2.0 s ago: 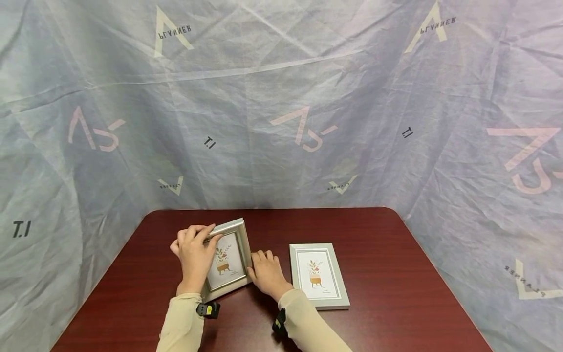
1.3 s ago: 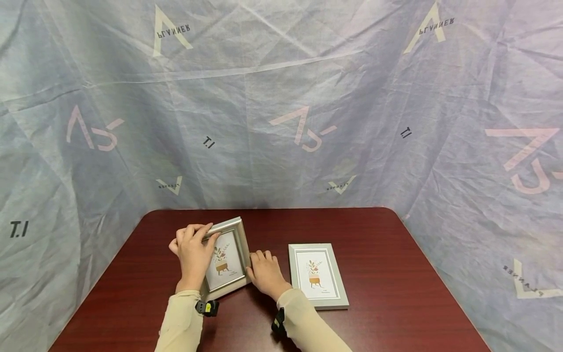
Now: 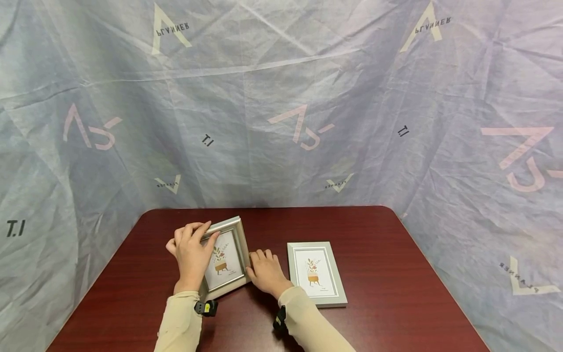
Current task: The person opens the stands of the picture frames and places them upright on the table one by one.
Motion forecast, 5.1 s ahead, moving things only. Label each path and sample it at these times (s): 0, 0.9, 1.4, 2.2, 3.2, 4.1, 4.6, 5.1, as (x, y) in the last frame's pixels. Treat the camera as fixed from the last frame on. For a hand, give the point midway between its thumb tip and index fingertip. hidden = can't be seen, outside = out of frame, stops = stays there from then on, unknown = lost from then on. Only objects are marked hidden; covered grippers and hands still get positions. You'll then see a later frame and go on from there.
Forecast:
left hand: (214, 228) (224, 224) (235, 226) (262, 241) (280, 250) (286, 251) (287, 251) (291, 253)
right hand: (249, 262) (256, 258) (265, 259) (285, 264) (301, 271) (318, 267) (326, 265) (332, 265)

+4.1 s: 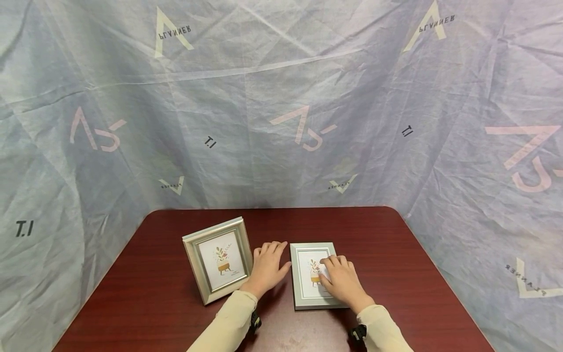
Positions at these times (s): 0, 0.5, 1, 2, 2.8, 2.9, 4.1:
right hand: (321, 269) (330, 267) (335, 267) (341, 264) stops

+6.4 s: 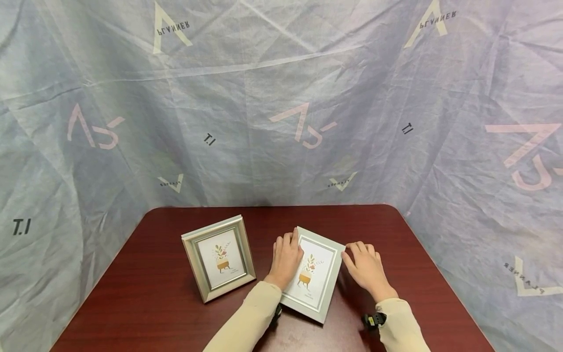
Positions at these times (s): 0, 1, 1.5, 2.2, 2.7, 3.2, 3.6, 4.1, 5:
pale gray-green picture frame: (307, 274) (309, 272) (308, 275) (303, 277) (301, 276) (295, 267) (297, 259) (299, 252) (308, 256)
left hand: (299, 237) (301, 236) (301, 237) (307, 241) (310, 240) (315, 240) (311, 240) (313, 239) (302, 234)
right hand: (345, 250) (358, 244) (360, 244) (359, 244) (359, 246) stops

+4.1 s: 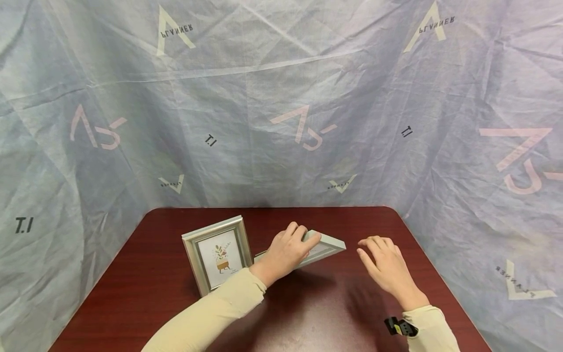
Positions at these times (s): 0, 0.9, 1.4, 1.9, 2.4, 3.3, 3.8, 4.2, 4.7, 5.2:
pale gray-green picture frame: (299, 251) (308, 255) (311, 260) (313, 267) (315, 271) (316, 275) (317, 279) stops
left hand: (313, 239) (302, 234) (297, 237) (292, 239) (291, 242) (290, 244) (294, 247) (293, 246) stops
right hand: (361, 249) (360, 251) (358, 252) (353, 254) (345, 256) (333, 257) (326, 258) (324, 258) (324, 257) (330, 256)

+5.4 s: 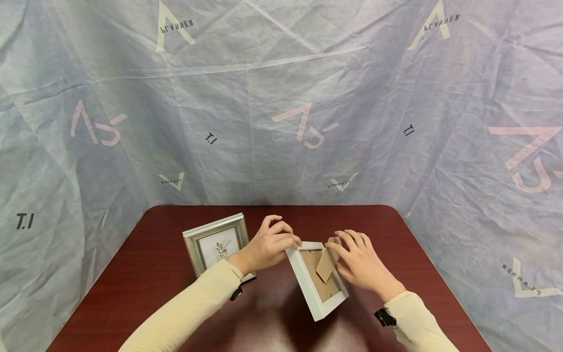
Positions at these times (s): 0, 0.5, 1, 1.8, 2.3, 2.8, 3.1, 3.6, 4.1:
pale gray-green picture frame: (319, 279) (317, 280) (316, 280) (315, 280) (318, 279) (315, 276) (313, 272) (315, 264) (314, 259)
right hand: (335, 253) (338, 254) (339, 256) (336, 257) (340, 254) (352, 249) (358, 248) stops

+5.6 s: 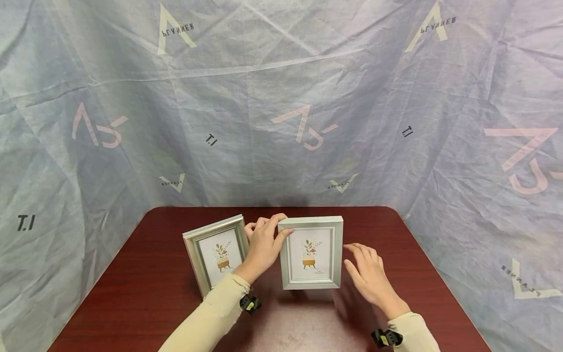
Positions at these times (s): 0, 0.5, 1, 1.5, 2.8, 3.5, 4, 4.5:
right hand: (347, 254) (339, 263) (335, 265) (334, 266) (327, 264) (327, 267) stops

